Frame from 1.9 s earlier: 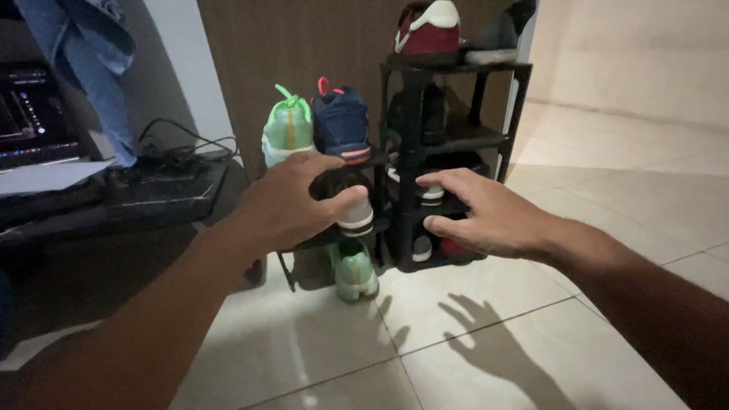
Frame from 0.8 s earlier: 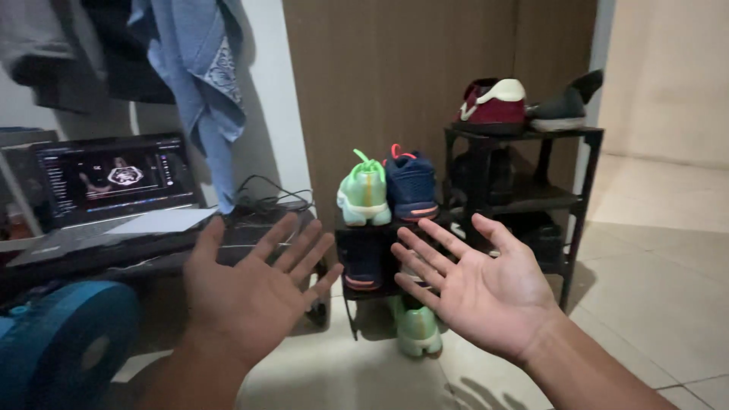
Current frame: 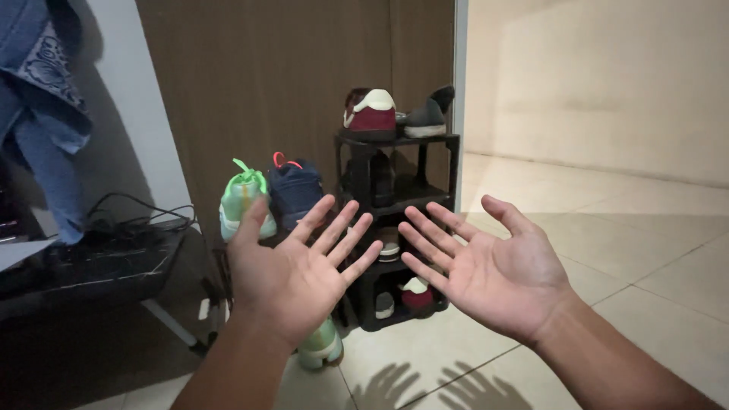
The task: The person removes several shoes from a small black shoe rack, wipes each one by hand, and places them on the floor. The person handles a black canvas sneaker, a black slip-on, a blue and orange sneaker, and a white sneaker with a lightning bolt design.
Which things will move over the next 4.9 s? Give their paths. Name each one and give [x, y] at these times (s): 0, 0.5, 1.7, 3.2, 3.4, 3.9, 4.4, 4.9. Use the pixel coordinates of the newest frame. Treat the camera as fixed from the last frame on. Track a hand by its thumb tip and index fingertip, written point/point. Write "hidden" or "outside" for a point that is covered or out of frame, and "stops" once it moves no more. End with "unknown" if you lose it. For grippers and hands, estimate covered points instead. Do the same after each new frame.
black canvas high-top sneaker with white toe cap: [427, 117] [427, 117] [480, 124] [388, 272] [412, 265] [425, 262] [417, 274] [407, 343]
left hand: [262, 197]/[331, 199] [318, 167]/[332, 191] [351, 221]/[369, 241] [247, 255]/[284, 249] [284, 275]/[324, 256] [297, 281]/[332, 259] [276, 227]/[332, 235] [360, 322]/[400, 326]
right hand: [482, 199]/[429, 203] [424, 200]/[425, 188] [512, 100]/[525, 100] [453, 295]/[454, 281] [476, 299]/[477, 250] [492, 304]/[494, 249] [511, 298]/[491, 289] [412, 264]/[398, 273]

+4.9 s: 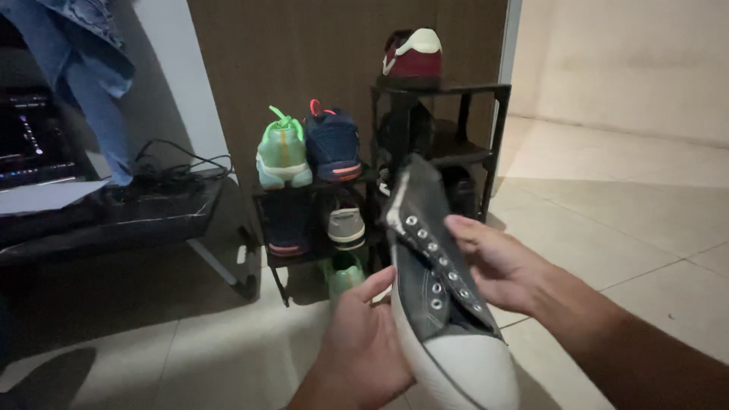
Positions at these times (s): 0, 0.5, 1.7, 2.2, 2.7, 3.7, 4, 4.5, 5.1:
black canvas high-top sneaker with white toe cap: [442, 290] [415, 248] [423, 280] [434, 268] [439, 265] [437, 251] [432, 252] [426, 257] [398, 258]
left hand: [396, 267]/[437, 273] [402, 229]/[395, 233] [354, 241]/[347, 256] [349, 216]/[395, 235] [371, 195]/[387, 222] [362, 203]/[389, 225] [352, 200]/[384, 222] [352, 167]/[372, 188] [384, 226]/[392, 224]
right hand: [450, 216]/[433, 226] [530, 261]/[485, 281] [560, 249]/[520, 260] [555, 200]/[519, 222] [501, 231]/[488, 250] [456, 246]/[423, 253] [463, 291]/[429, 313] [551, 240]/[516, 254] [470, 280]/[484, 253]

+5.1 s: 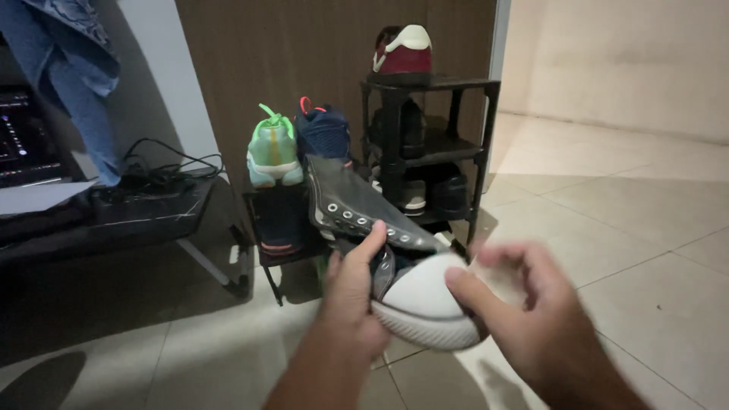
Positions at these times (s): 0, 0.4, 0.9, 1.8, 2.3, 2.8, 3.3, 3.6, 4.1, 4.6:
black canvas high-top sneaker with white toe cap: [393, 251] [403, 272] [385, 300] [383, 284] [396, 292] [395, 297] [402, 322] [418, 326] [523, 337] [624, 361]
left hand: [379, 218]/[386, 217] [388, 238]/[413, 247] [396, 286]/[414, 283] [322, 268]/[331, 278] [336, 275]/[356, 273] [336, 281]/[342, 288] [363, 299]/[398, 291] [369, 297]/[413, 286] [401, 288]/[431, 308] [383, 306]/[411, 317]
right hand: [465, 271]/[478, 245] [494, 257]/[452, 210] [485, 235]/[458, 186] [468, 335]/[455, 282] [533, 269]/[527, 238] [511, 288]/[494, 243] [502, 305]/[490, 277] [522, 299]/[515, 229] [578, 331]/[589, 313] [667, 362]/[655, 361]

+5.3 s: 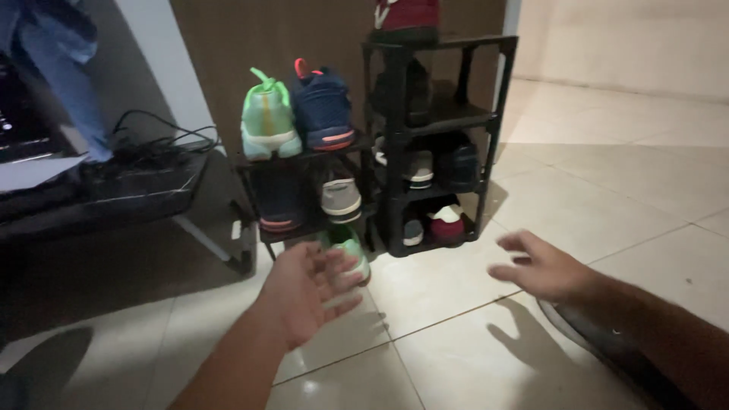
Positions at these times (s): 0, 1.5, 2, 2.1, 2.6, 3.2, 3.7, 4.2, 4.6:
all-black low-top shoe: [456, 163] [448, 179] [439, 191] [435, 189] [420, 191] [425, 190] [456, 228] [464, 246] [402, 248]
left hand: [313, 247]/[340, 256] [391, 242]/[403, 252] [435, 176]/[451, 199] [428, 178]/[447, 193] [421, 186]/[441, 200] [427, 193]/[447, 211] [473, 251]/[489, 272] [322, 187]/[334, 223] [315, 170]/[339, 211]
right hand: [487, 269]/[502, 248] [465, 187]/[486, 174] [444, 195]/[460, 196] [476, 158]/[477, 170] [477, 123]/[479, 147] [484, 133]/[491, 142] [468, 263]/[503, 237] [593, 224]/[509, 238] [545, 190]/[548, 176]

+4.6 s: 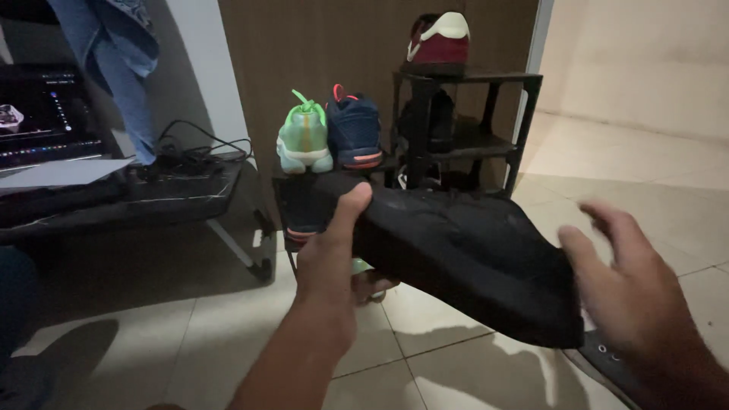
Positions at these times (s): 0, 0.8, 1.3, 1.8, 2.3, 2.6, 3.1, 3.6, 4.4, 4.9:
all-black low-top shoe: [456, 253] [461, 229] [452, 233] [460, 238] [451, 252] [445, 260] [429, 257] [480, 308] [433, 354] [464, 331]
left hand: [363, 188]/[376, 226] [371, 185]/[360, 215] [377, 189]/[386, 210] [323, 220]/[345, 248] [479, 208]/[489, 229] [406, 238]/[430, 250] [414, 261]/[418, 255] [400, 260]/[429, 295] [412, 295]/[440, 327] [412, 294]/[451, 315]
right hand: [567, 219]/[569, 207] [426, 242]/[422, 193] [499, 260]/[509, 202] [582, 239]/[562, 267] [452, 297]/[476, 226] [544, 243]/[521, 222] [553, 243]/[533, 246] [513, 286]/[514, 280] [456, 322]/[421, 284] [510, 261]/[481, 301]

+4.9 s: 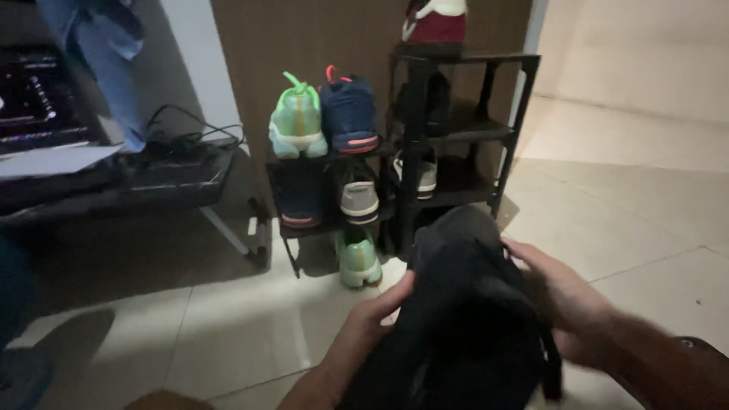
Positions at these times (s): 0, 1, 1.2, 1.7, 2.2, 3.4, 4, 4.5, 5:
all-black low-top shoe: [461, 319] [413, 303] [409, 292] [452, 244] [404, 261] [457, 248] [466, 248] [433, 274] [430, 272]
left hand: [410, 283]/[448, 303] [380, 261]/[423, 264] [371, 261]/[413, 268] [387, 219]/[411, 258] [339, 193]/[270, 220] [403, 192]/[321, 184] [367, 185]/[348, 197] [345, 178]/[368, 197] [313, 182]/[357, 207]
right hand: [507, 249]/[478, 290] [467, 237]/[474, 217] [477, 206]/[477, 203] [440, 282]/[466, 266] [507, 279]/[464, 287] [475, 303]/[482, 269] [482, 313]/[522, 263] [496, 317]/[453, 237] [470, 343]/[474, 219]

